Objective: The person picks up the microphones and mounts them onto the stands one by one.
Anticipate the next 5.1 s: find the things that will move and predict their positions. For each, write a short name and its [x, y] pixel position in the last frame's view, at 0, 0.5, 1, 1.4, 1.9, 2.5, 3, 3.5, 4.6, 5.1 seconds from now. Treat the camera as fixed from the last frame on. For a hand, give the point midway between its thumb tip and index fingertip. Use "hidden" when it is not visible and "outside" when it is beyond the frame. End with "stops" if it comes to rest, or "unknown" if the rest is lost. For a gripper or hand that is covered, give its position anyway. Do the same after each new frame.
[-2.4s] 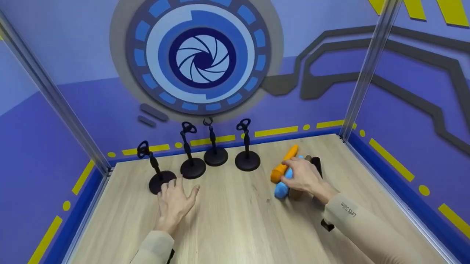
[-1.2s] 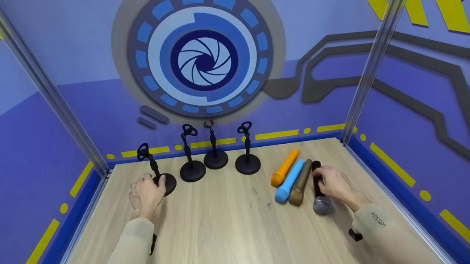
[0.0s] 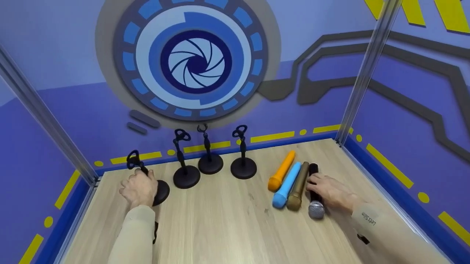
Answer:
black microphone with silver mesh head: [315, 193] [313, 195] [305, 193] [290, 189] [267, 190] [248, 187] [241, 192] [233, 183] [221, 172] [219, 170]
black round-base microphone stand: [146, 177] [146, 177] [147, 180] [150, 183] [153, 185] [162, 189] [172, 191] [182, 195] [209, 207] [216, 209]
left hand: [148, 175] [147, 175] [148, 180] [151, 181] [155, 183] [167, 187] [176, 187] [187, 191] [216, 205] [222, 208]
right hand: [313, 191] [313, 193] [308, 192] [292, 188] [268, 189] [251, 186] [243, 190] [235, 187] [222, 178] [217, 177]

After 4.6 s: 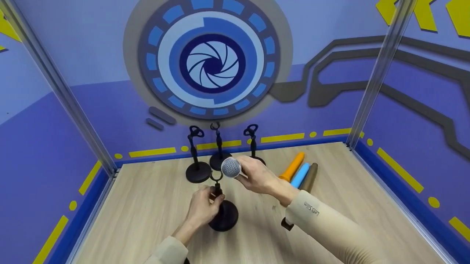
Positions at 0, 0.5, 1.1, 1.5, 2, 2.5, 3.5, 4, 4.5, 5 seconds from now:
black microphone with silver mesh head: [232, 166] [230, 165] [225, 168] [225, 172] [225, 175] stops
left hand: [225, 198] [232, 201] [232, 201] [232, 201] [231, 200] [230, 205] [228, 209] [227, 202] stops
right hand: [232, 172] [228, 171] [221, 179] [221, 180] [222, 182] [222, 180] [235, 192] [235, 205] [235, 217] [235, 221]

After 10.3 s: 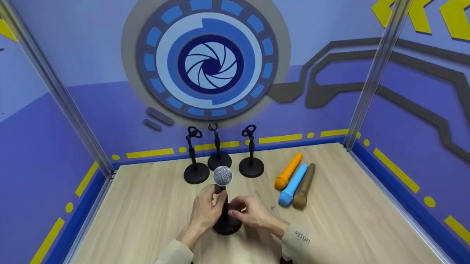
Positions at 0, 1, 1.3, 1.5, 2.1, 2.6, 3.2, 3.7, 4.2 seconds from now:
black microphone with silver mesh head: [222, 175] [222, 175] [222, 171] [222, 168] [221, 162] stops
left hand: [228, 195] [228, 191] [228, 188] [228, 185] stops
right hand: [232, 212] [225, 201] stops

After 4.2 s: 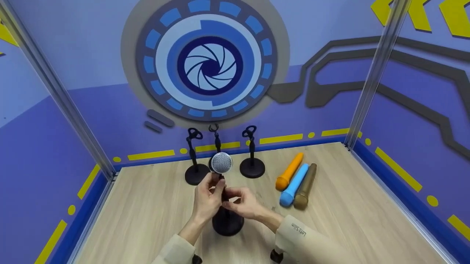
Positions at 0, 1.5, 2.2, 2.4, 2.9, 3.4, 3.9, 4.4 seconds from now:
left hand: [228, 183] [227, 183] [227, 184] [227, 183] [226, 184] [226, 184] [227, 185] [226, 197]
right hand: [222, 201] [223, 201] [222, 201] [222, 201] [221, 202] [224, 202] [223, 206] [231, 209]

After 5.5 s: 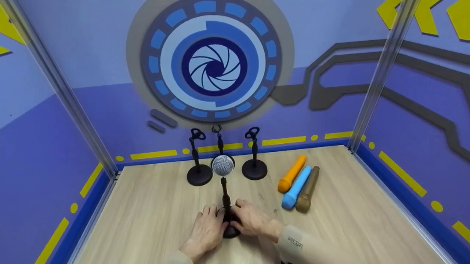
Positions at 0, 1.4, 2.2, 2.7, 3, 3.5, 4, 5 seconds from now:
black microphone with silver mesh head: [222, 165] [220, 166] [196, 168] [178, 166] [169, 165] [157, 164] [153, 163] [152, 162]
black round-base microphone stand: [226, 202] [224, 202] [204, 203] [190, 201] [182, 199] [172, 199] [168, 197] [168, 195]
left hand: [228, 218] [227, 217] [208, 218] [194, 215] [187, 214] [178, 213] [174, 212] [181, 222]
right hand: [234, 219] [232, 222] [212, 224] [200, 221] [193, 219] [183, 218] [180, 217] [196, 217]

